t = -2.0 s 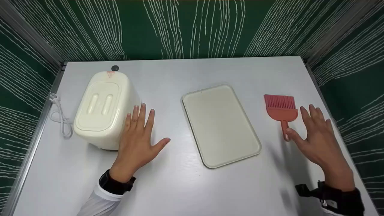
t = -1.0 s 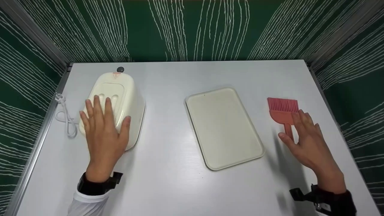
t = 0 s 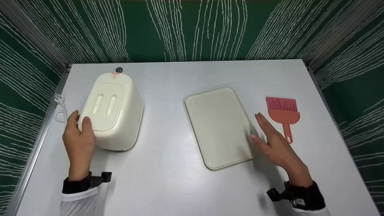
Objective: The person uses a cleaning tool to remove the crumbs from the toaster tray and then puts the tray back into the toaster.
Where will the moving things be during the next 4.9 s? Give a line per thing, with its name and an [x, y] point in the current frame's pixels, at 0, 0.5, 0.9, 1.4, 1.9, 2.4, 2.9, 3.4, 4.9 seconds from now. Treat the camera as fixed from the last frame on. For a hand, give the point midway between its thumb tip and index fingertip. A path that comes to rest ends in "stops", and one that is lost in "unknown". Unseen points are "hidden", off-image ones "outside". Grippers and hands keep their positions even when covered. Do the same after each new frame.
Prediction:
cream toaster with power cord: [112, 111] [113, 112] [116, 114] [119, 117] [125, 119] [127, 122] [131, 124] stops
left hand: [88, 112] [94, 114] [98, 118] [102, 120] [113, 125] [119, 128] [128, 132] stops
right hand: [261, 124] [237, 123] [216, 123] [190, 125] [170, 129] [165, 135] [167, 138] [175, 145] [165, 159]

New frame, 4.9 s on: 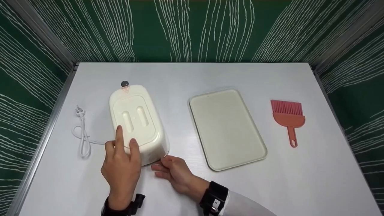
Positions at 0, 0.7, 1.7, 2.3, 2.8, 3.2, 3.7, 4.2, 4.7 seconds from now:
metal crumb tray with grey handle: hidden hidden [152, 163] [153, 165] [152, 165] [155, 167] [156, 171] [158, 174] [160, 176]
right hand: [168, 159] [166, 160] [167, 159] [167, 159] [167, 160] [169, 166] [170, 173] [173, 180] [177, 185]

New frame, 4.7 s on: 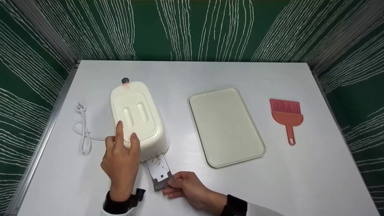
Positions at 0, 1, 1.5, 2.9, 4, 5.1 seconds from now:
metal crumb tray with grey handle: [160, 172] [164, 177] [167, 181] [186, 167] [195, 142] [186, 127]
left hand: [134, 127] [134, 127] [134, 127] [169, 154] [202, 162] [190, 146]
right hand: [176, 181] [187, 191] [194, 194] [213, 183] [213, 164] [224, 150]

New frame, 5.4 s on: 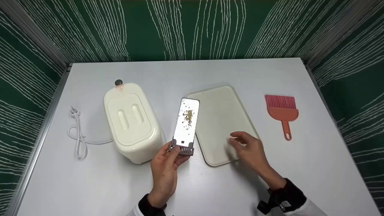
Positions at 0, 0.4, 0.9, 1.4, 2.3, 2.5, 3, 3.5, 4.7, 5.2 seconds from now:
metal crumb tray with grey handle: [186, 126] [187, 125] [188, 125] [188, 124] [198, 130] [200, 132] stops
beige rectangular plastic tray: [224, 125] [224, 125] [223, 125] [223, 128] [221, 135] [221, 136] [222, 137] [223, 140] stops
left hand: [186, 143] [180, 139] [178, 139] [182, 139] [185, 138] stops
right hand: [238, 137] [260, 126] [262, 129] [261, 136] [260, 147] [260, 150] [259, 155] [262, 160] [296, 129] [295, 133]

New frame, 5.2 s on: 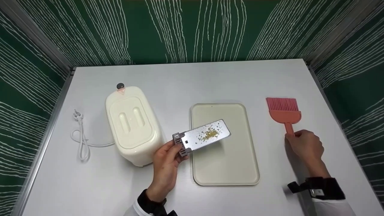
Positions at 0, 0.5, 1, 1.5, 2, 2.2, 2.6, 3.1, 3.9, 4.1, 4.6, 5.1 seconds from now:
metal crumb tray with grey handle: [202, 136] [204, 137] [207, 136] [212, 129] [213, 129] [213, 128] [211, 128] [210, 129] [204, 131] [195, 132] [192, 132] [196, 132]
pink hand brush: [285, 116] [295, 113] [302, 120] [303, 121] [303, 121] [303, 120] [300, 114] [283, 117] [243, 127] [232, 129] [227, 130] [232, 129]
left hand: [190, 141] [192, 141] [194, 139] [196, 130] [196, 127] [198, 128] [196, 127] [194, 127] stops
right hand: [298, 135] [318, 122] [337, 123] [337, 124] [336, 124] [339, 123] [342, 113] [327, 110] [280, 119] [268, 121] [261, 122] [266, 120]

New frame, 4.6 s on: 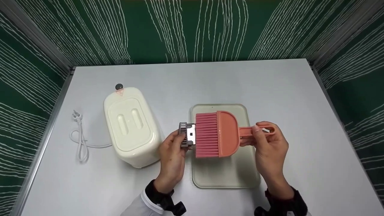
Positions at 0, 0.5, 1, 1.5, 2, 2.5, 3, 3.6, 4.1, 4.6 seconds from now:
metal crumb tray with grey handle: [191, 134] [196, 134] [201, 133] [204, 133] [203, 133] [203, 133] [203, 132] [200, 135] [185, 136] [189, 135]
pink hand brush: [226, 134] [232, 133] [238, 131] [244, 129] [255, 127] [263, 126] [269, 123] [240, 126] [219, 133] [225, 132]
right hand: [262, 125] [267, 123] [274, 121] [281, 118] [293, 114] [302, 113] [310, 112] [278, 118] [256, 125] [260, 123]

